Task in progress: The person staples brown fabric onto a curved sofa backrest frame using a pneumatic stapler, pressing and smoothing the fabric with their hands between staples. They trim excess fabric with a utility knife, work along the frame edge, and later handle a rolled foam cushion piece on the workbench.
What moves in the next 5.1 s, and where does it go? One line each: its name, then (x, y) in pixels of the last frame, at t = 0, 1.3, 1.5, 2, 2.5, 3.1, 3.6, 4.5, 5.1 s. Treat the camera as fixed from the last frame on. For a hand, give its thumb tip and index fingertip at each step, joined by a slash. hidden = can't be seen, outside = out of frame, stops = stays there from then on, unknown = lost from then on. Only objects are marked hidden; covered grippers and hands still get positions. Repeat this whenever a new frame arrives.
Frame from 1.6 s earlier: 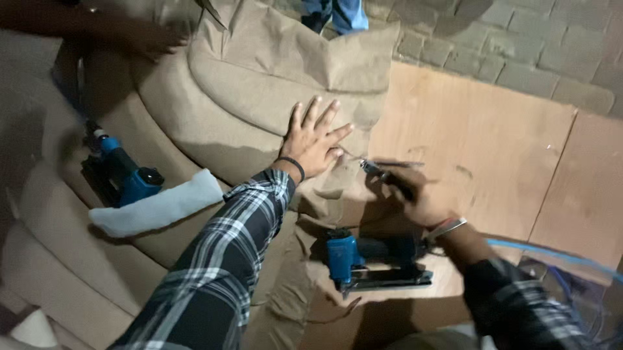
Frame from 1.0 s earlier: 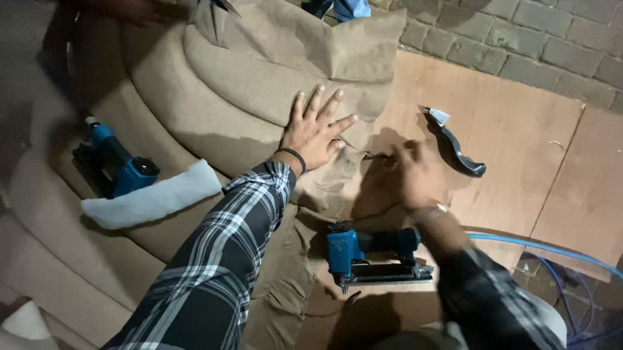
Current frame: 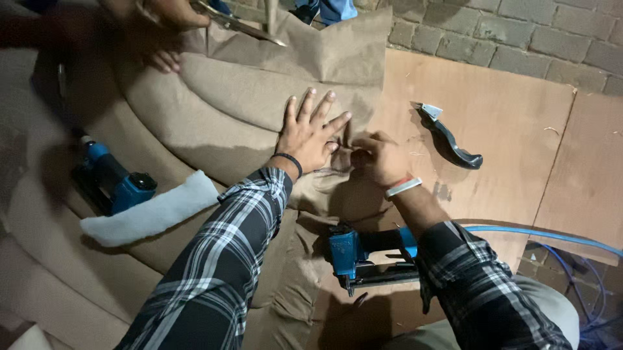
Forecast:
brown upholstery fabric: (273, 112) (272, 119) (271, 119) (270, 119) (268, 114) (271, 114) (273, 117) (275, 124) (267, 127)
thin brown cord: (350, 149) (355, 145) (354, 148) (355, 147) (368, 144) hidden hidden (362, 149) (361, 151)
left hand: (335, 144)/(349, 112) (337, 146)/(349, 117) (338, 146)/(350, 118) (336, 145)/(349, 118) (337, 144)/(349, 117) (325, 140)/(337, 102) (328, 155)/(335, 142) (349, 178)/(334, 143) (349, 168)/(346, 145)
right hand: (359, 157)/(355, 141) (370, 158)/(370, 139) (365, 156)/(366, 143) (364, 156)/(367, 143) (374, 141)/(388, 137) (347, 148)/(365, 149) (352, 148)/(371, 151) (363, 164)/(369, 161) (365, 163)/(358, 154)

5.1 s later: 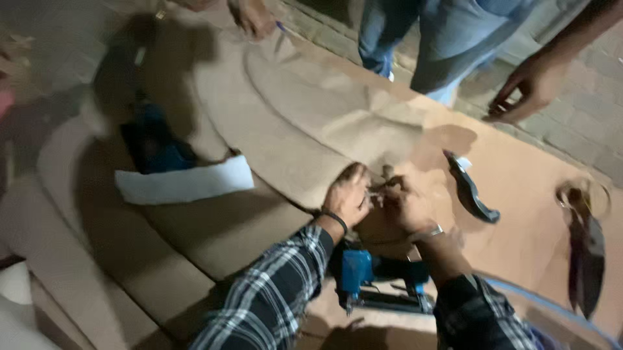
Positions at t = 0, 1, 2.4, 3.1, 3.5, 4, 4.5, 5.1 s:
thin brown cord: (380, 187) (413, 181) (414, 177) (398, 165) (383, 176) (391, 190) (392, 184) (337, 176)
left hand: (365, 199)/(367, 177) (364, 199)/(364, 170) (382, 193)/(378, 174) (367, 199)/(363, 167) (360, 197)/(359, 168) (365, 199)/(359, 169) (364, 203)/(358, 168) (359, 203)/(359, 178)
right hand: (382, 197)/(379, 187) (422, 191)/(422, 192) (291, 154)/(310, 129) (395, 201)/(405, 180) (393, 171)/(389, 180) (424, 180)/(423, 189) (432, 177)/(428, 177) (343, 181)/(350, 164)

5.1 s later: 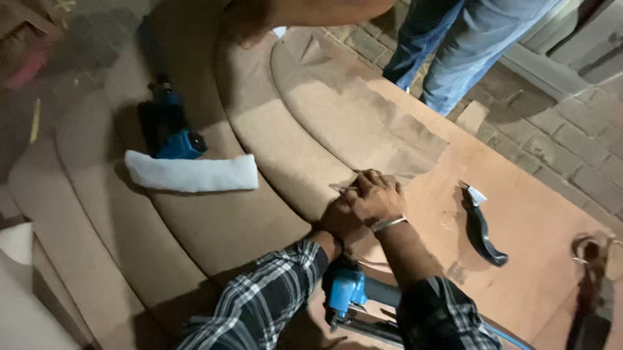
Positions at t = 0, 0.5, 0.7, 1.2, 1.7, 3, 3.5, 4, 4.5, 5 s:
blue pneumatic stapler: (365, 299) (369, 304) (419, 290) (405, 187) (393, 182) (448, 263) (448, 263) (448, 263) (448, 263) (441, 246)
thin brown cord: (346, 189) (375, 228) stops
left hand: (364, 216)/(368, 190) (371, 211)/(374, 179) (376, 206)/(379, 177) (391, 226)/(384, 205) (393, 222)/(390, 208) (325, 179)/(325, 148) (332, 199)/(348, 172) (340, 224)/(353, 193) (349, 244)/(356, 203) (372, 248)/(366, 202)
right hand: (352, 191)/(362, 174) (371, 301)/(378, 271) (412, 293)/(416, 280) (396, 189)/(419, 185) (388, 195)/(410, 192) (356, 217)/(385, 200) (362, 205)/(371, 211) (357, 201)/(393, 199) (372, 231)/(389, 217) (424, 250)/(441, 233)

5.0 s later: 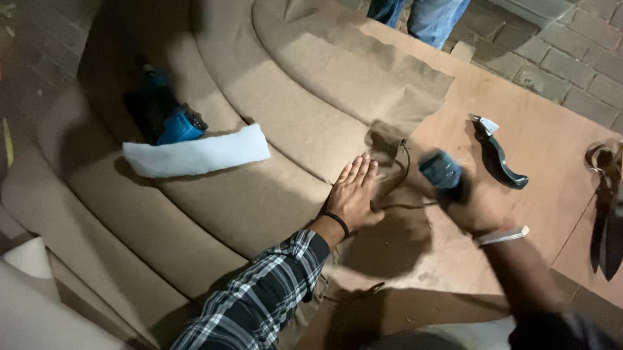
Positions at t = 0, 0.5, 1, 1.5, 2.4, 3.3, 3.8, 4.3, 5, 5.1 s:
blue pneumatic stapler: (456, 185) (445, 171) (445, 170) (441, 164) (443, 158) (396, 135) (389, 145) (386, 157) (445, 176) (445, 185)
left hand: (386, 202)/(372, 158) (376, 173)/(374, 155) (372, 169)/(371, 152) (374, 160)/(371, 154) (393, 195)/(378, 146) (378, 199)/(375, 161) (380, 213)/(366, 172) (379, 223)/(368, 185) (325, 183)/(327, 159) (326, 184)/(329, 163)
right hand: (438, 193)/(451, 174) (423, 175)/(446, 174) (423, 179)/(442, 178) (418, 173)/(441, 173) (429, 166)/(446, 163) (386, 147)/(405, 143) (389, 157)/(400, 153) (395, 171)/(402, 165) (429, 210)/(438, 165) (400, 203)/(414, 171)

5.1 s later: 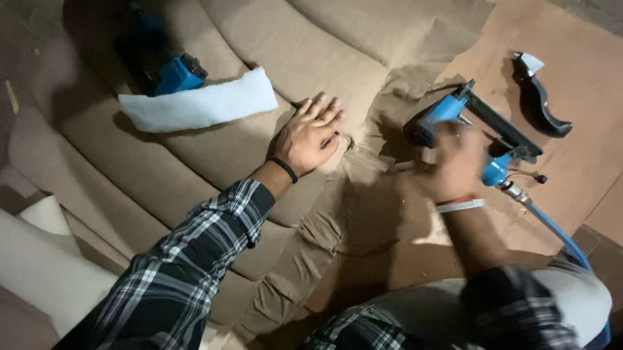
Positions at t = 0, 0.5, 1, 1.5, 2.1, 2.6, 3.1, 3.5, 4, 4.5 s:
thin brown cord: (391, 169) (391, 169) (369, 153) (368, 148) (369, 154) (369, 153) (365, 151) (379, 177) (389, 137) (388, 155)
left hand: (338, 138)/(342, 115) (336, 139)/(343, 122) (329, 135)/(344, 116) (330, 132)/(342, 115) (331, 133)/(343, 116) (333, 133)/(344, 114) (331, 134)/(343, 119) (334, 135)/(342, 125) (349, 157)/(359, 128) (347, 143)/(359, 120)
right hand: (418, 158)/(436, 121) (359, 146)/(367, 144) (372, 157)/(396, 145) (379, 152)/(402, 157) (378, 149)/(377, 151) (361, 141)/(361, 148) (351, 132)/(355, 139) (350, 135)/(360, 135) (377, 146)/(386, 141) (367, 158)/(380, 147)

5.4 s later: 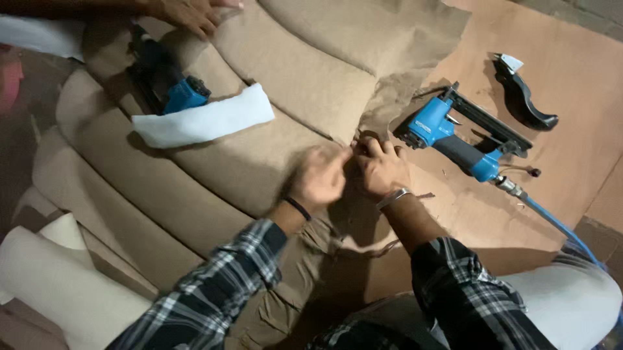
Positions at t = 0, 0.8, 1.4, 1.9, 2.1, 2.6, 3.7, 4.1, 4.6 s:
blue pneumatic stapler: (461, 136) (461, 136) (409, 138) (393, 132) (388, 138) (391, 141) (409, 147) (469, 141) (473, 147)
left hand: (337, 171)/(343, 148) (368, 189)/(361, 146) (382, 178)/(371, 148) (386, 181)/(371, 153) (387, 184)/(376, 157) (389, 187)/(381, 163) (390, 202)/(396, 176) (383, 199)/(393, 180) (377, 111)/(380, 91)
right hand: (363, 165)/(354, 153) (421, 164)/(427, 142) (406, 151)/(420, 148) (399, 144)/(405, 137) (395, 152)/(407, 147) (400, 159)/(410, 147) (411, 156)/(423, 151) (449, 161)/(456, 125) (454, 170)/(463, 141)

